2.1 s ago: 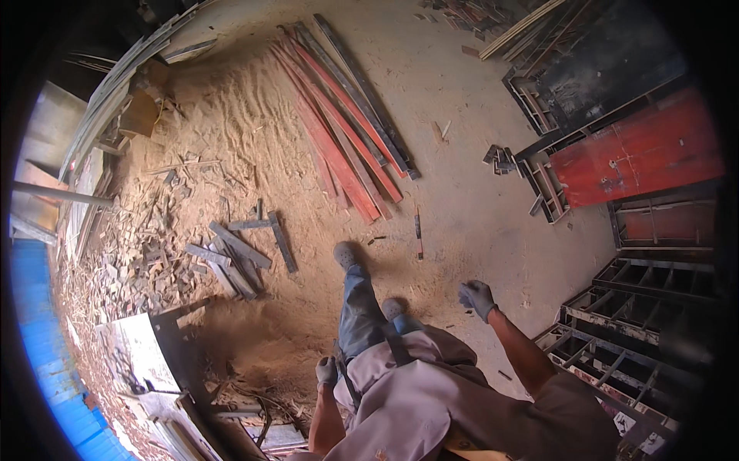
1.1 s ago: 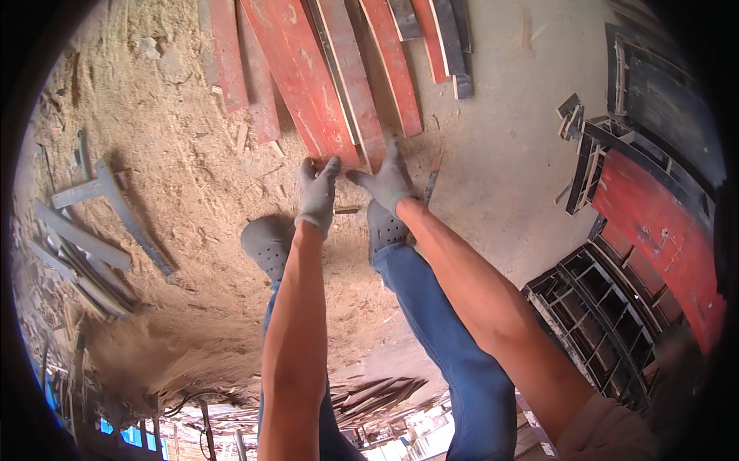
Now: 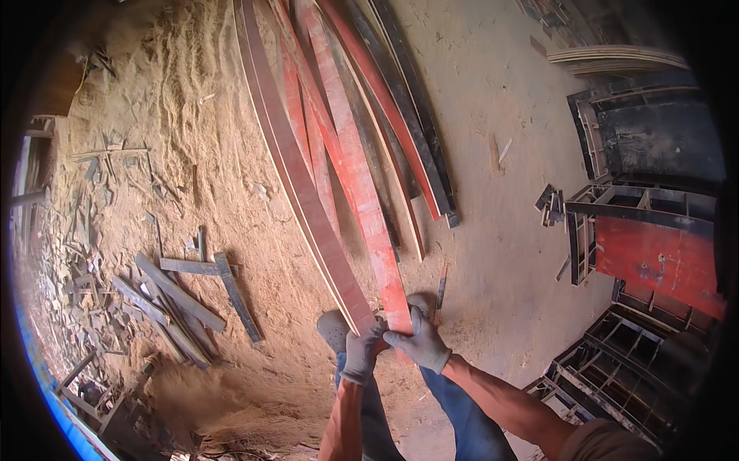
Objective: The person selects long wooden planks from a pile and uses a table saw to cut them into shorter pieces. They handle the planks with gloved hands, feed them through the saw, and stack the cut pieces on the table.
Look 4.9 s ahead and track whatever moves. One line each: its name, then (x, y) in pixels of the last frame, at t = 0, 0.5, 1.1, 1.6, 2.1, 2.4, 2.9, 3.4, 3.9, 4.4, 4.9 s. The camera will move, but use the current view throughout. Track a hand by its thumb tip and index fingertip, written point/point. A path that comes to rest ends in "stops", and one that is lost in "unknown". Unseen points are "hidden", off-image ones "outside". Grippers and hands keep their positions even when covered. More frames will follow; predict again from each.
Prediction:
bundle of red wooden planks: (318, 184) (316, 196) (319, 217) (307, 248) (262, 222) (225, 328) (377, 366) outside outside outside outside
left hand: (381, 324)/(385, 319) (398, 367)/(413, 368) (398, 401)/(402, 378) (397, 404)/(396, 392) (412, 421)/(422, 409) outside/(445, 453) outside outside outside unknown
right hand: (385, 334)/(396, 314) (409, 372)/(419, 356) (399, 387)/(402, 363) (403, 221)/(413, 221) (443, 387)/(453, 371) (448, 456)/(476, 431) (473, 420)/(470, 409) outside outside outside outside

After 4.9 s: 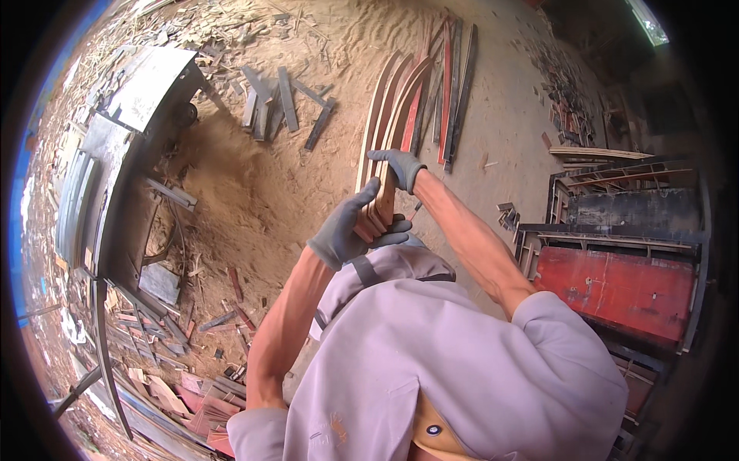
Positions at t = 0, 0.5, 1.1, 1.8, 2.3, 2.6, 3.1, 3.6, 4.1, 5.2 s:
bundle of red wooden planks: (390, 127) (346, 148) (345, 124) (228, 116) (169, 108) (121, 107) (107, 107) (129, 117) (150, 105) (143, 132)
left hand: (375, 188)/(395, 201) (295, 310)/(301, 312) (257, 371)/(237, 329) (158, 276)/(146, 259) (139, 277)/(127, 255) (101, 247)/(91, 231) (101, 189)/(86, 180) (103, 178)/(97, 173) (85, 189)/(84, 177) (105, 191)/(99, 189)
right hand: (366, 154)/(369, 161) (365, 143)/(348, 164) (373, 117)/(341, 118) (287, 51)/(280, 61) (219, 13)/(214, 15) outside/(177, 3) outside outside outside (192, 15)/(196, 23)

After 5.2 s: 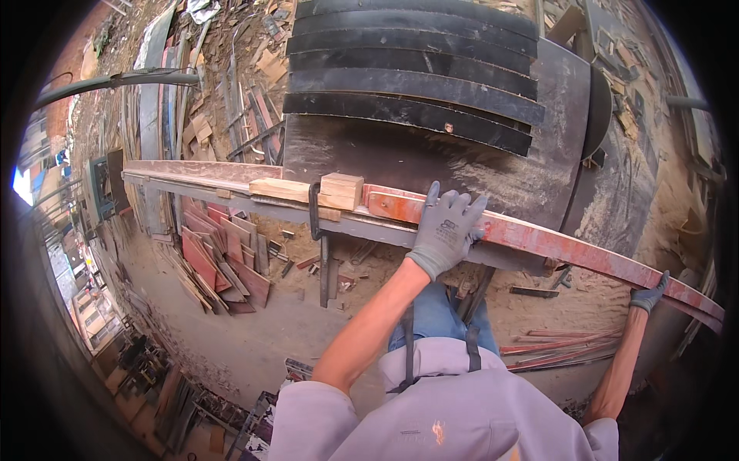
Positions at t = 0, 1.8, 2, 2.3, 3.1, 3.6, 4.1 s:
bundle of red wooden planks: (554, 247) (552, 240) (535, 235) (536, 238) (553, 244) (553, 245) (532, 239)
left hand: (478, 233)/(480, 199) (458, 206)/(460, 198) (453, 209)/(456, 197) (450, 209)/(452, 199) (439, 204)/(438, 199) (437, 202)/(437, 198) (448, 208)/(444, 197)
right hand: (666, 272)/(657, 262) (598, 260)/(608, 236) (602, 263)/(609, 250) (600, 269)/(609, 251) (599, 258)/(601, 250) stops

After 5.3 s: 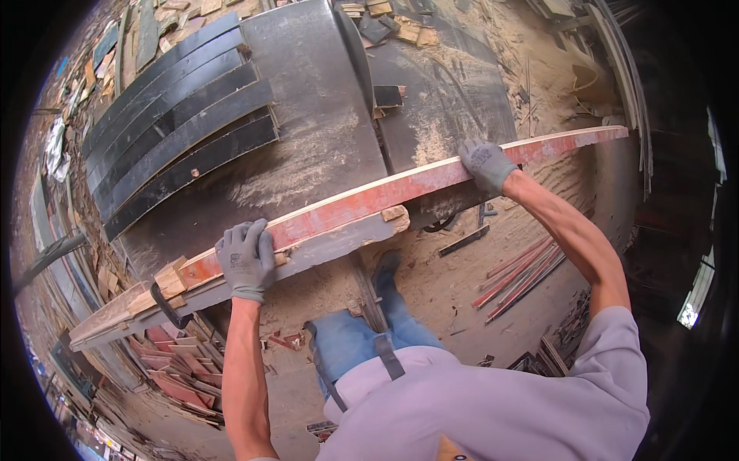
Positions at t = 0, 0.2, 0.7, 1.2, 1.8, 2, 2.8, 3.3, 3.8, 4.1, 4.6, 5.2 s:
bundle of red wooden planks: (393, 190) (395, 188) (362, 188) (390, 174) (386, 171) (386, 172) (297, 198) (293, 221) (285, 237) (287, 237) (290, 212) (241, 173)
bundle of red plank offcuts: hidden hidden hidden hidden hidden hidden (517, 168) (536, 96) (506, 41) (513, 43) stops
sliding saw table with fence: (254, 150) (253, 142) (241, 147) (246, 132) (240, 124) (239, 125) (247, 120) (252, 145) (258, 150) (244, 161) stops
left hand: (266, 235)/(264, 224) (265, 233)/(264, 222) (264, 224)/(263, 216) (256, 223)/(254, 214) (254, 221)/(253, 212) (254, 221)/(252, 212) (252, 217)/(250, 208) (253, 231)/(254, 223) (257, 245)/(257, 233) (259, 242)/(257, 229) (298, 224)/(276, 175) (186, 137)/(187, 108)
right hand: (476, 168)/(468, 156) (475, 167)/(465, 154) (472, 157)/(460, 138) (463, 154)/(453, 135) (460, 151)/(451, 131) (460, 152)/(451, 132) (502, 179)/(494, 158) (509, 117)/(496, 89) (505, 54)/(496, 27) (477, 102)/(490, 101) (385, 165)/(391, 162) (487, 142)/(456, 143)

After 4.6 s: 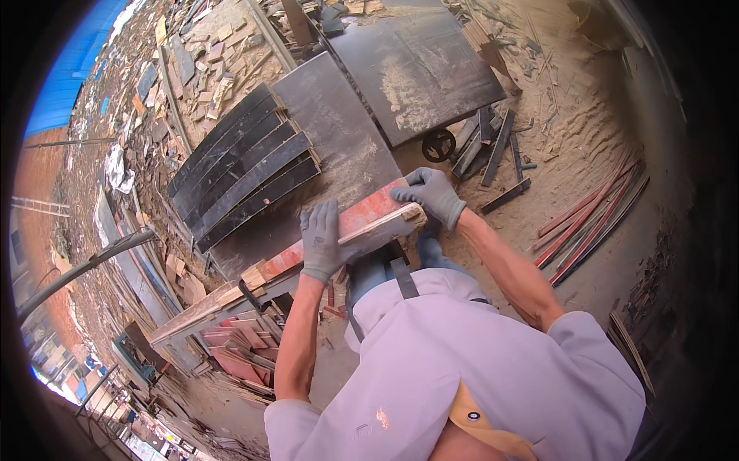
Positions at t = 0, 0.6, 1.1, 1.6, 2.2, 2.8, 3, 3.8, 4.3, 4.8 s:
bundle of red wooden planks: (341, 226) (310, 218) (344, 219) (338, 231) (340, 235) (346, 230) (346, 228) (345, 223) (340, 210) (339, 212)
sliding saw table with fence: (303, 173) (303, 173) (303, 173) (303, 173) (303, 173) (303, 173) (298, 173) (284, 156) (270, 140) (271, 146)
left hand: (347, 230)/(329, 204) (288, 223)/(279, 202) (320, 232)/(331, 229) (337, 229)/(332, 217) (336, 238)/(332, 220) (331, 234)/(326, 224) (332, 234)/(327, 222) (328, 227)/(324, 218) (324, 216)/(316, 211) (319, 216)/(311, 210)
right hand: (393, 191)/(400, 184) (456, 169)/(440, 167) (415, 163)/(416, 162) (396, 176)/(397, 167) (410, 201)/(415, 200) (406, 201)/(416, 199) (407, 202)/(413, 201) (377, 231)/(372, 210) (368, 217)/(365, 198) (368, 221)/(366, 201)

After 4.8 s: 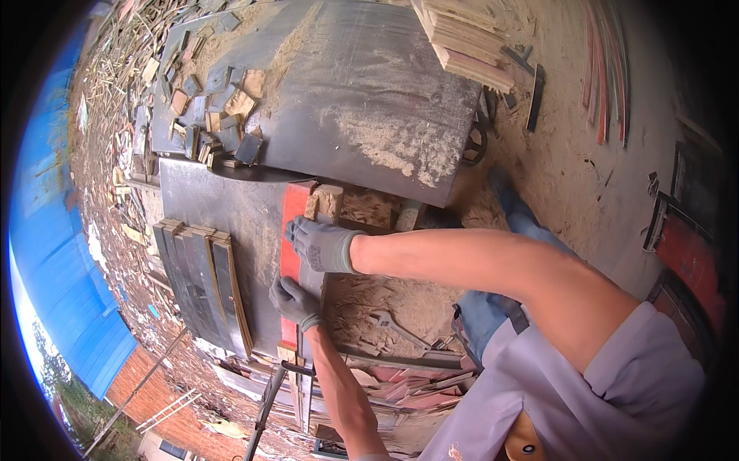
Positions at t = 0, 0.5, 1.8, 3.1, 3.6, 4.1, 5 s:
bundle of red wooden planks: (291, 263) (351, 281) (327, 292) (402, 345) (392, 345) stops
sliding saw table with fence: (237, 251) (279, 268) (261, 276) (390, 327) stops
left hand: (284, 278)/(282, 276) (343, 298)/(336, 296) (326, 282)/(321, 279) (412, 355)/(407, 357) (382, 340)/(392, 334) (395, 341)/(399, 337) (372, 337)/(357, 331)
right hand: (314, 251)/(295, 237) (378, 279)/(356, 257) (374, 252)/(343, 234) (432, 279)/(433, 261) (434, 275)/(422, 260) (473, 250)/(464, 239) (527, 204)/(519, 194)

